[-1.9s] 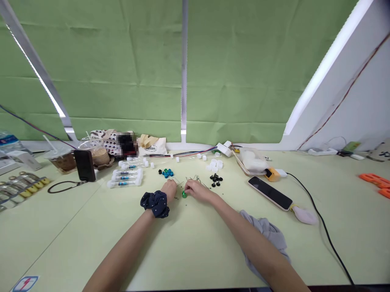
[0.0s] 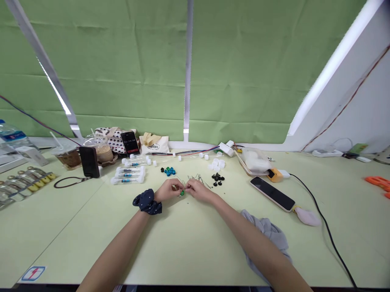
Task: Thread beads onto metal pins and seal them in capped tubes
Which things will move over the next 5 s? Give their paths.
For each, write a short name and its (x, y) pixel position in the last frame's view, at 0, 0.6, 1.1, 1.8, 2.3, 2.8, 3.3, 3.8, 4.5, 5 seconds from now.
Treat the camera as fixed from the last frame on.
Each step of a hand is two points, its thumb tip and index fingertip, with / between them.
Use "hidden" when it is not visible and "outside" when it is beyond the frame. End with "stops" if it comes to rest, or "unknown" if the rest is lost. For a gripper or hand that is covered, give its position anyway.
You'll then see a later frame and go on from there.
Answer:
green bead: (182, 193) (183, 188) (183, 185) stops
right hand: (187, 190)/(187, 191) (187, 187)/(186, 188) (188, 184)/(187, 185) (189, 184)/(187, 185) (189, 182)/(188, 185) (189, 181)/(188, 184) (189, 180)/(190, 183) (189, 179)/(190, 186) (188, 181)/(187, 185) (191, 179)/(190, 182)

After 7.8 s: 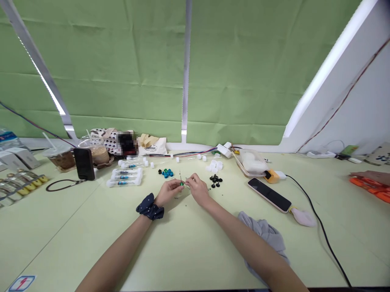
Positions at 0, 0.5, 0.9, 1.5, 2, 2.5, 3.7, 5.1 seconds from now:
green bead: (182, 183) (181, 184) (181, 186) (175, 180) (173, 178) (176, 179) (181, 182) (182, 181)
left hand: (184, 188)/(187, 184) (182, 187)/(184, 184) (183, 189)/(185, 186) (177, 182)/(177, 180) (175, 181)/(176, 179) (174, 180)/(175, 177) (181, 185)/(180, 182) (181, 184)/(179, 181)
right hand: (187, 183)/(186, 185) (189, 184)/(187, 185) (192, 186)/(188, 187) (189, 185)/(188, 187) (201, 176)/(200, 175) (210, 175)/(210, 175) (184, 188)/(185, 185) (186, 179)/(187, 180)

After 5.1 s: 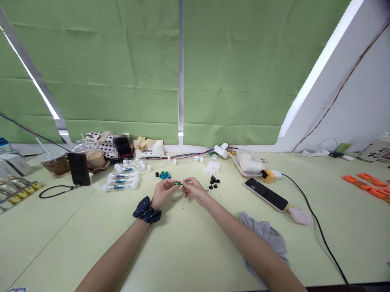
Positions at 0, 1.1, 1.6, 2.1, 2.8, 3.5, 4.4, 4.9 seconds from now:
right hand: (183, 182)/(185, 183) (184, 179)/(185, 184) (184, 179)/(183, 191) (233, 160)/(249, 155) (242, 174)/(250, 164) (240, 169)/(248, 160) (181, 188)/(181, 185) (184, 181)/(184, 183)

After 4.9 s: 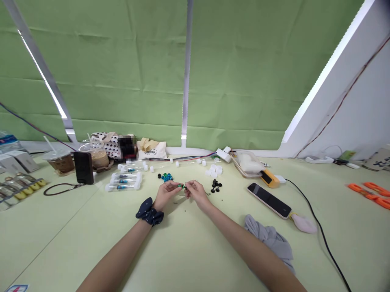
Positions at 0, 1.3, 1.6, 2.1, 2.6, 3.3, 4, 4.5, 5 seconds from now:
right hand: (187, 184)/(187, 186) (185, 187)/(187, 188) (187, 185)/(188, 187) (187, 185)/(187, 190) (187, 185)/(187, 186) (187, 184)/(188, 186) (186, 185)/(186, 186) (185, 183)/(186, 194) (186, 183)/(186, 194)

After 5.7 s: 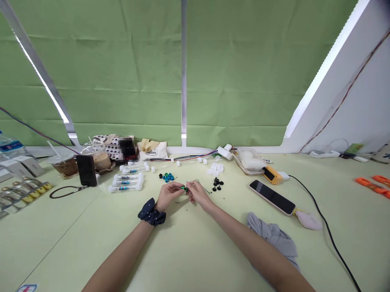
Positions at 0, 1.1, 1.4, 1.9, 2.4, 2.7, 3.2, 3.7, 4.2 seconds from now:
green bead: (185, 189) (191, 184) (199, 173) (190, 183) (186, 188) (185, 186) (184, 187) (175, 182) (176, 183)
black bead: (188, 190) (194, 183) (202, 173) (193, 182) hidden hidden hidden hidden hidden
clear tube with white cap: hidden hidden (175, 176) (183, 187) (185, 188) (184, 187) (182, 188) (175, 182) (177, 181)
right hand: (187, 183)/(187, 186) (201, 174)/(195, 178) (212, 167)/(205, 169) (202, 170)/(195, 174) (201, 171)/(196, 181) (201, 170)/(196, 180) (202, 169)/(192, 175) (187, 195)/(188, 196) (197, 176)/(195, 179)

